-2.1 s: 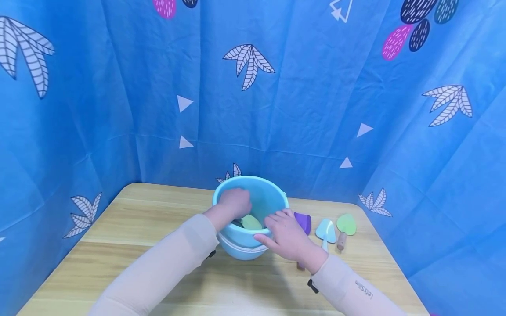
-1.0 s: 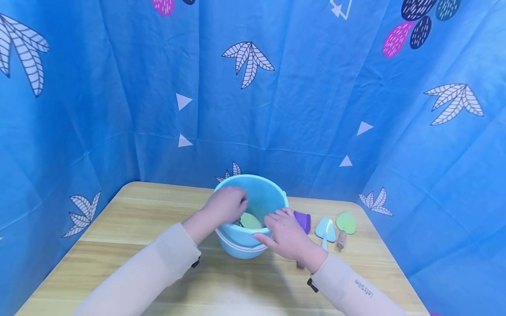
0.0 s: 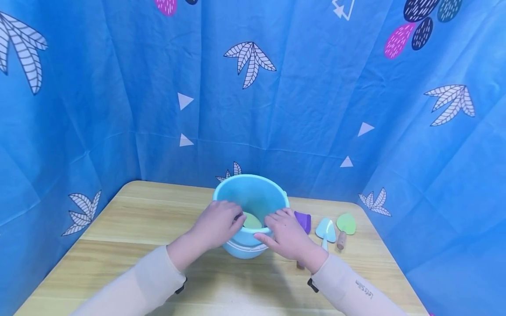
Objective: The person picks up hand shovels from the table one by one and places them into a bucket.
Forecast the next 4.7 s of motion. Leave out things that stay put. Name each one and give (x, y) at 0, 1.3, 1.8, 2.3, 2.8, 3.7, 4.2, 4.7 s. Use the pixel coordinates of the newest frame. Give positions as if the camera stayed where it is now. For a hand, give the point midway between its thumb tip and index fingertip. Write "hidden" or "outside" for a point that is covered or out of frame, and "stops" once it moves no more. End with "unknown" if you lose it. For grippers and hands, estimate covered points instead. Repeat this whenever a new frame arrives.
right hand: (258, 236) (258, 236) (257, 235) (257, 232) (259, 226) (271, 215) (279, 212) (287, 212)

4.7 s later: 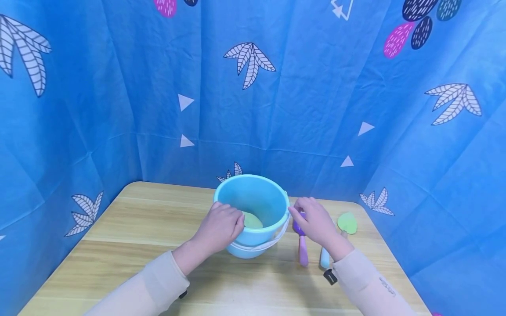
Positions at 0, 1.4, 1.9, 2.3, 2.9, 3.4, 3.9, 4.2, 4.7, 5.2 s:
right hand: (288, 213) (292, 232) (294, 239) (296, 242) (299, 246) (298, 249) (299, 247) (300, 246) (302, 242) (303, 237)

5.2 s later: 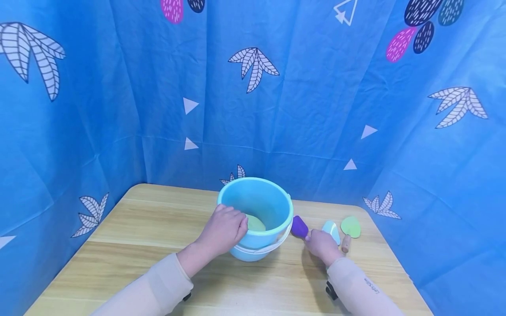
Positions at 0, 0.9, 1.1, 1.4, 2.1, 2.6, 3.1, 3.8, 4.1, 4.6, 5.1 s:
purple toy shovel with lilac handle: (306, 236) (309, 234) (310, 232) (313, 226) (317, 218) (319, 211) (319, 203) (315, 199) (309, 198) (300, 200) (290, 204)
right hand: (306, 240) (310, 237) (312, 236) (315, 231) (320, 224) (322, 217) (323, 210) (317, 207) (312, 205) (303, 209) (296, 210)

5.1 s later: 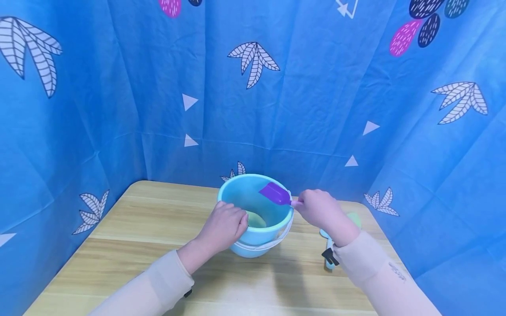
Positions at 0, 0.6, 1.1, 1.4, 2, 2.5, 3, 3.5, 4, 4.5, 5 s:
purple toy shovel with lilac handle: (290, 202) (282, 204) (275, 204) (272, 203) (267, 203) (264, 202) (262, 206) (260, 207) (260, 210) stops
right hand: (296, 209) (284, 210) (279, 209) (274, 209) (269, 207) (265, 206) (262, 206) (261, 206) (261, 209) stops

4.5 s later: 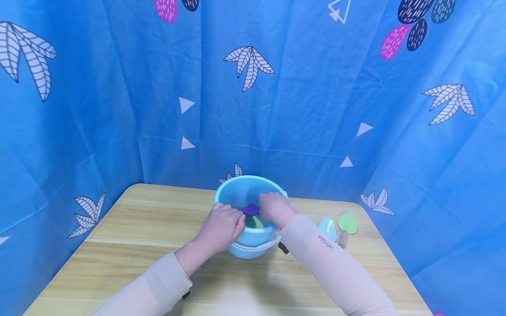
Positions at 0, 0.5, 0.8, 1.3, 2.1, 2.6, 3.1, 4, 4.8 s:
right hand: (260, 211) (259, 212) (259, 213) (258, 216) (252, 218) stops

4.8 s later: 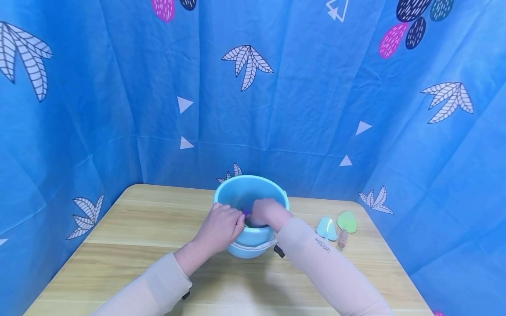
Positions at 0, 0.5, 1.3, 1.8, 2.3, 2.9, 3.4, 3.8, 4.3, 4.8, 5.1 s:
right hand: (249, 219) (253, 212) (261, 203) (271, 199) (280, 198) (298, 199) (307, 203) (311, 206) (318, 214) (322, 219) (324, 222)

